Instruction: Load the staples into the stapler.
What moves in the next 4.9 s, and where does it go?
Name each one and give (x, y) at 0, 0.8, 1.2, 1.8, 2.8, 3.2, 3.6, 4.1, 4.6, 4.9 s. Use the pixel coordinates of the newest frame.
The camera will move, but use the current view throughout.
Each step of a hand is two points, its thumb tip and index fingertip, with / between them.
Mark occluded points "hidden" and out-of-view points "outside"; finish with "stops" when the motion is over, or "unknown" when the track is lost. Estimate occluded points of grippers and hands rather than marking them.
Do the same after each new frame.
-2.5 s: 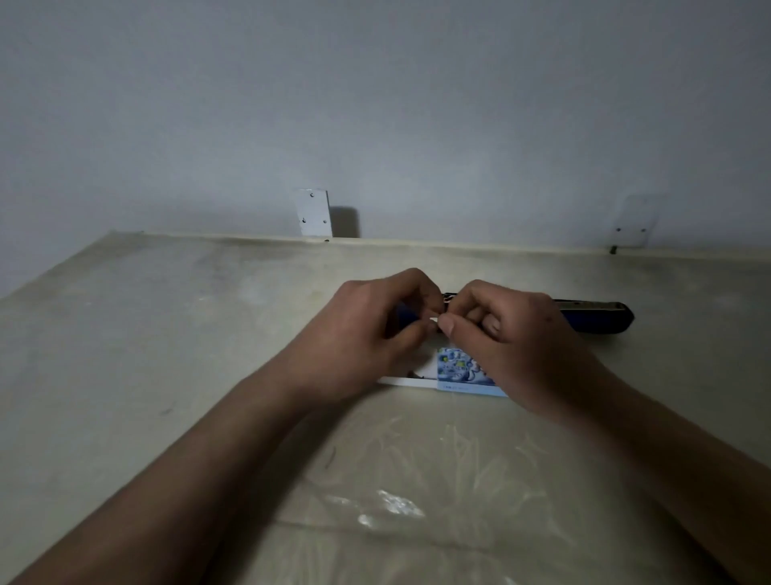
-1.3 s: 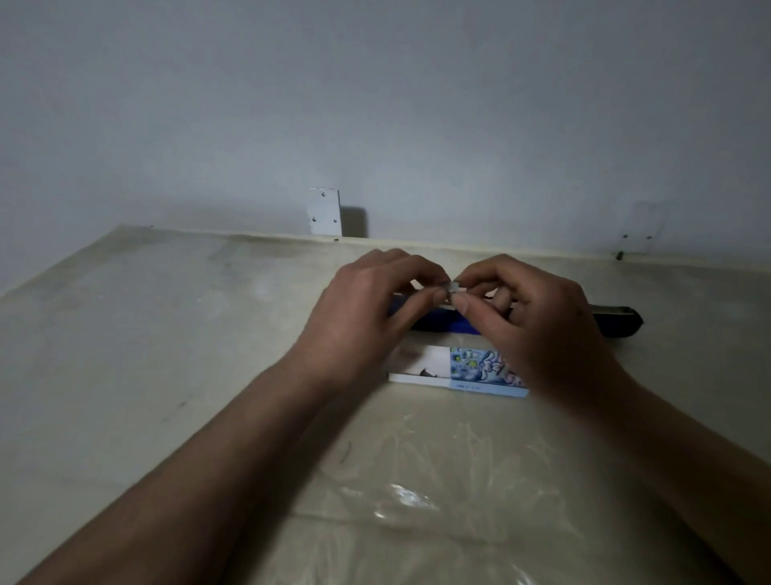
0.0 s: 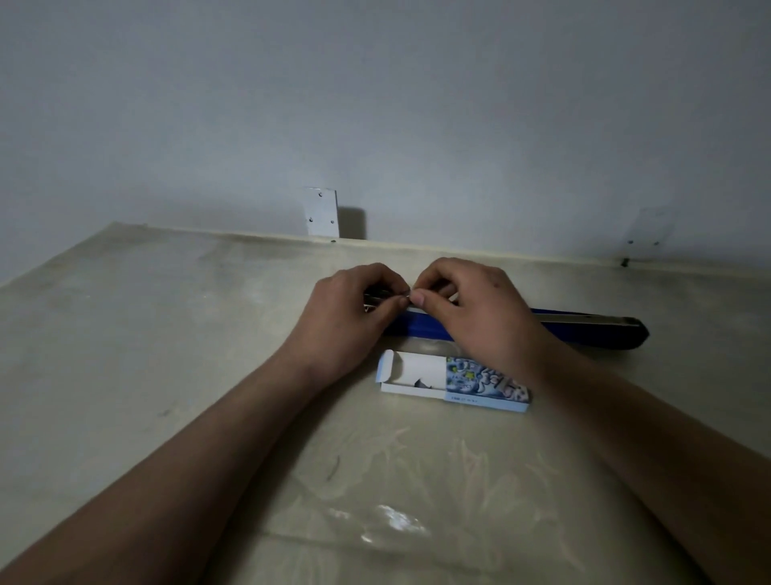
left hand: (403, 295)/(407, 294) (399, 303)/(396, 290) (395, 303)/(396, 290) (390, 304)/(398, 296) (387, 302)/(407, 293) (385, 307)/(413, 297) (386, 307)/(410, 297) (394, 295)/(406, 292) (412, 331)/(418, 341) (409, 348)/(415, 351)
right hand: (411, 288)/(413, 292) (403, 297)/(404, 298) (404, 298)/(404, 298) (420, 308)/(409, 300) (421, 301)/(418, 308) (432, 303)/(412, 297) (430, 303)/(415, 292) (423, 346)/(417, 344) (417, 372)/(411, 367) (413, 378)/(408, 374)

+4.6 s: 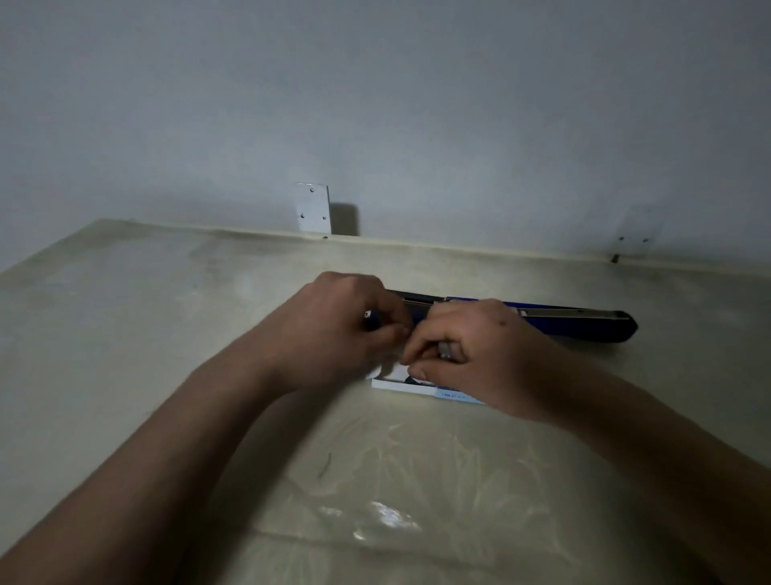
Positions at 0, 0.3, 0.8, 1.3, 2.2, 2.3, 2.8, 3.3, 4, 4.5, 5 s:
small strip of staples: (412, 379) (411, 378) (410, 378) (415, 367) (432, 322) (432, 322) (425, 322) (420, 319) (425, 315) (424, 302) (407, 276)
left hand: (405, 327)/(411, 336) (401, 343)/(407, 347) (399, 342)/(403, 349) (405, 342)/(404, 350) (429, 333)/(421, 346) (431, 332)/(415, 347) (419, 332)/(414, 341) (418, 320)/(411, 323) (422, 301)/(417, 325) (417, 293)/(417, 315) (396, 266)/(402, 289)
right hand: (410, 368)/(404, 363) (405, 374)/(400, 369) (407, 367)/(409, 372) (412, 349)/(415, 359) (439, 310)/(439, 318) (439, 311)/(439, 319) (434, 317)/(434, 322) (426, 323)/(429, 323) (428, 320)/(434, 308) (421, 311)/(428, 301) (405, 278)/(407, 270)

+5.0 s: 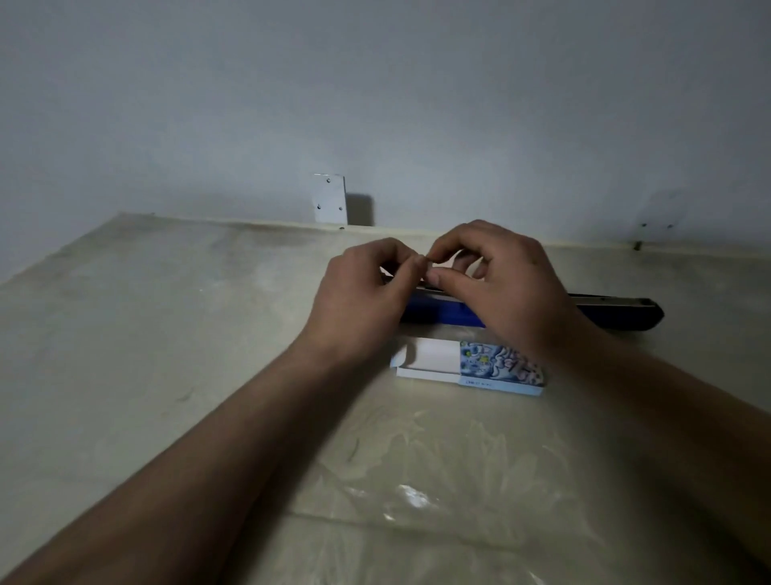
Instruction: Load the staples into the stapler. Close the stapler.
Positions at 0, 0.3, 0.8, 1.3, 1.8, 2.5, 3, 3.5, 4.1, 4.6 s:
blue stapler: (442, 310) (442, 310) (442, 310) (442, 310) (442, 310) (442, 310) (442, 310) (442, 310) (442, 310) (477, 305)
small strip of staples: (429, 265) (424, 273) (432, 285) (430, 286) (428, 288) (429, 286) hidden hidden hidden hidden
left hand: (418, 255)/(425, 278) (417, 263)/(422, 273) (421, 291)/(427, 282) (418, 291)/(427, 283) (419, 290)/(421, 283) (414, 289)/(421, 281) (413, 291)/(411, 284) (408, 294)/(431, 283) (424, 297)/(435, 285) (421, 295)/(439, 284)
right hand: (427, 267)/(429, 259) (424, 274)/(427, 269) (431, 283)/(435, 281) (428, 284)/(432, 282) (428, 288)/(434, 287) (442, 294)/(438, 284) (444, 292)/(441, 292) (444, 293)/(441, 281) (491, 304)/(492, 284) (559, 309)/(575, 276)

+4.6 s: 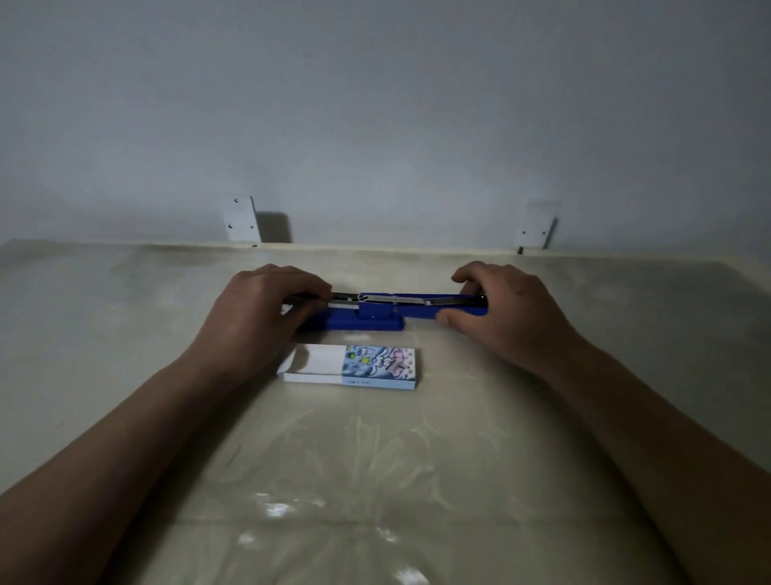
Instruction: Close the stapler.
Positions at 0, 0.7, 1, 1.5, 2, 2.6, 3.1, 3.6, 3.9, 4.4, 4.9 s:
blue stapler: (367, 310) (374, 310) (373, 308) (369, 302) (362, 303) (351, 302) (331, 298) (320, 299) stops
left hand: (315, 305)/(330, 293) (301, 304)/(325, 290) (301, 304)/(326, 291) (301, 304)/(327, 288) (298, 300)/(324, 283) (290, 303)/(307, 292) (291, 299)/(277, 262) (286, 300)/(278, 259) (278, 277)/(283, 268) (274, 293)/(280, 271) (277, 299)/(280, 278)
right hand: (437, 309)/(453, 279) (449, 306)/(485, 291) (450, 289)/(485, 251) (461, 242)/(480, 207) (439, 228)/(448, 176) (380, 221)/(384, 155) (318, 252)/(311, 230) (297, 281)/(295, 263) (296, 284)/(293, 264) (295, 292)/(288, 275) (295, 295)/(297, 287)

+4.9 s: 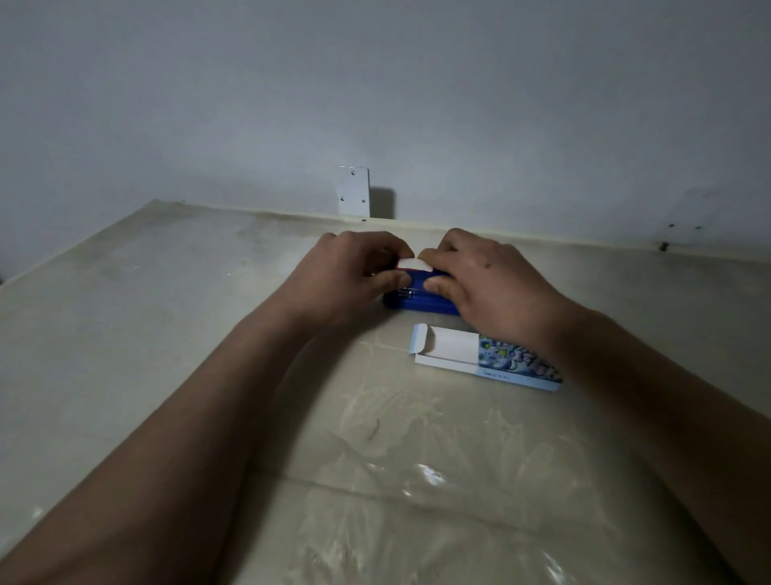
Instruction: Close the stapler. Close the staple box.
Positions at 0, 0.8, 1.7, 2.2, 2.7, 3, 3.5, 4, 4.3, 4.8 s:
blue stapler: (443, 287) (444, 282) (466, 284) stops
patterned light blue staple box: (487, 358) (487, 358) (487, 358) (489, 355) (486, 353) (488, 345) (484, 344) (485, 343) (478, 343) (456, 360)
left hand: (404, 277)/(406, 255) (410, 260)/(414, 244) (436, 276)/(441, 285) (422, 310)/(423, 329) (439, 327)/(432, 333) (435, 317)/(436, 323) (448, 316)/(461, 325) (460, 313)/(458, 323) (458, 305)/(453, 321) (452, 312)/(451, 332)
right hand: (424, 274)/(422, 266) (427, 266)/(421, 236) (507, 318)/(508, 297) (506, 373)/(510, 341) (506, 372)/(513, 342) (503, 362)/(516, 337) (475, 357)/(489, 330) (468, 351)/(488, 330) (458, 362)/(482, 319) (453, 397)/(460, 346)

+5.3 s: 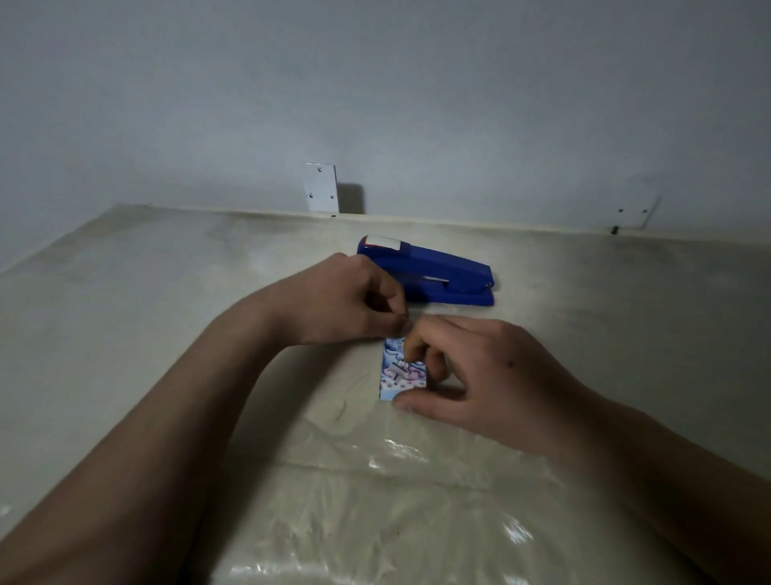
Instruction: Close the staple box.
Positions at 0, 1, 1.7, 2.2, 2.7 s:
blue stapler: (425, 273) (409, 271) (474, 293) (492, 349) (494, 358)
left hand: (406, 321)/(403, 332) (370, 226)/(365, 253) (437, 216)/(433, 243) (493, 255)/(485, 277) (503, 263)/(494, 291)
right hand: (395, 403)/(411, 363) (395, 258)/(392, 235) (437, 246)/(446, 233) (466, 287)/(498, 279) (469, 293)/(503, 283)

